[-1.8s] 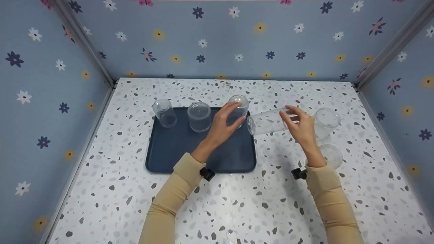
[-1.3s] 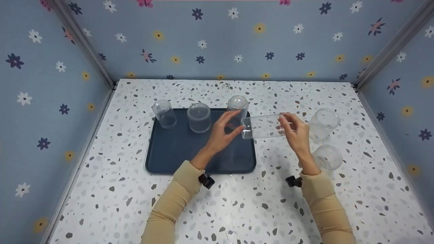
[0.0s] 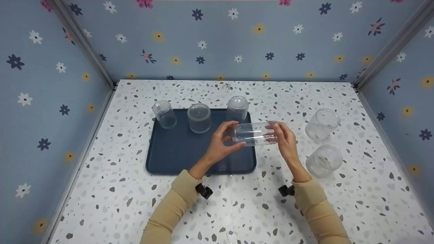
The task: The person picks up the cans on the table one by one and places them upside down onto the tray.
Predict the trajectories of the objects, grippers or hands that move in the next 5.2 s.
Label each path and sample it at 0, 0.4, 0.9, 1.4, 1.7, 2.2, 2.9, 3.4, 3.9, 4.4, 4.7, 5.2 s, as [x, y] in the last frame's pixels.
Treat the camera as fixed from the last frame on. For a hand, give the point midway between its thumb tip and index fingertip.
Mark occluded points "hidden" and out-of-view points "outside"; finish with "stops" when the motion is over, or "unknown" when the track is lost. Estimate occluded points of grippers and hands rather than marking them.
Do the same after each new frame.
tall slim clear plastic can: [256, 134] [246, 134] [230, 138] [218, 141] [211, 142] [199, 145] [181, 144] [170, 145] [163, 145] [159, 145] stops
left hand: [236, 130] [229, 130] [218, 132] [208, 134] [202, 136] [191, 137] [175, 135] [166, 136] [158, 134] [155, 135] stops
right hand: [267, 121] [268, 122] [276, 129] [289, 131] [295, 134] [308, 140] [313, 147] [313, 149] [314, 150] [314, 150] [314, 150] [312, 145]

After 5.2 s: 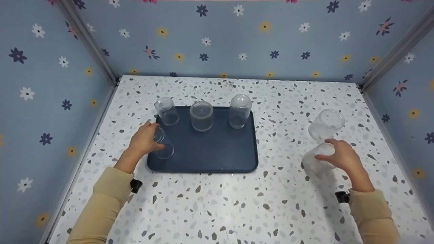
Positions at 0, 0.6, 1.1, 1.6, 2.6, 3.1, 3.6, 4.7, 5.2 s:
short wide clear plastic can: [321, 158] [306, 150] [298, 144] [292, 141] [270, 137] [259, 137] [252, 137] [243, 139] [241, 139]
left hand: [156, 133] [156, 131] [157, 130] [163, 123] [190, 118] [202, 119] [213, 121] [227, 125] [227, 127]
right hand: [316, 146] [303, 137] [298, 133] [295, 131] [275, 129] [266, 129] [259, 128] [250, 130] [249, 130]

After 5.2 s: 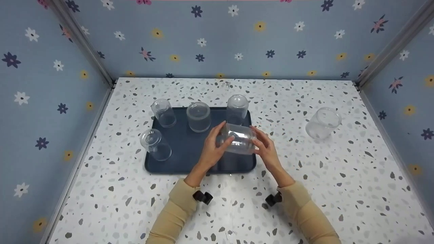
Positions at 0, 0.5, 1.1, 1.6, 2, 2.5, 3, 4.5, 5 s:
short wide clear plastic can: [238, 139] [237, 139] [230, 140] [222, 143] [212, 146] [205, 148] [201, 148] stops
left hand: [224, 127] [224, 126] [221, 128] [216, 131] [212, 133] [207, 137] [205, 138] stops
right hand: [246, 130] [246, 130] [249, 131] [256, 127] [264, 120] [276, 109] [291, 100] [314, 105] [315, 107]

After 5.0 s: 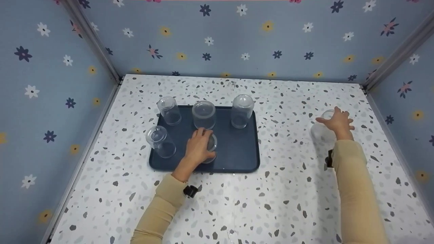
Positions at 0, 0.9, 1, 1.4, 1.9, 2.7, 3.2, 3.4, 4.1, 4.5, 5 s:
large wide clear plastic can: [329, 125] [328, 125] [328, 126] [324, 124] [315, 123] [299, 127] [289, 130] [286, 132] [273, 137] [266, 139] [260, 140]
left hand: [209, 139] [209, 139] [209, 139] [209, 139] [209, 139] [209, 139] [209, 139] [210, 139] [213, 137] [220, 132] [228, 129]
right hand: [321, 109] [322, 110] [322, 110] [320, 108] [316, 108] [301, 113] [293, 118] [290, 120] [279, 125] [273, 126] [268, 127]

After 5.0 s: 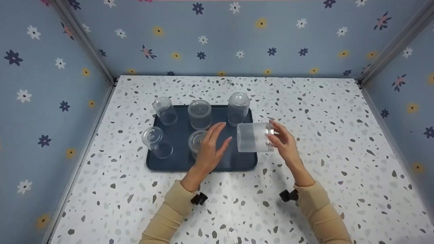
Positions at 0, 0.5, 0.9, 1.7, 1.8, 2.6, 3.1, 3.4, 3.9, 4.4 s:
large wide clear plastic can: [256, 138] [251, 140] [247, 141] [244, 142] [244, 142] [242, 142] stops
left hand: [224, 128] [228, 129] [233, 133] [234, 132] [235, 132] [238, 133] [241, 133] stops
right hand: [264, 125] [260, 127] [257, 128] [255, 129] [255, 129] [260, 126] [259, 126] [260, 126] [265, 124] [272, 120]

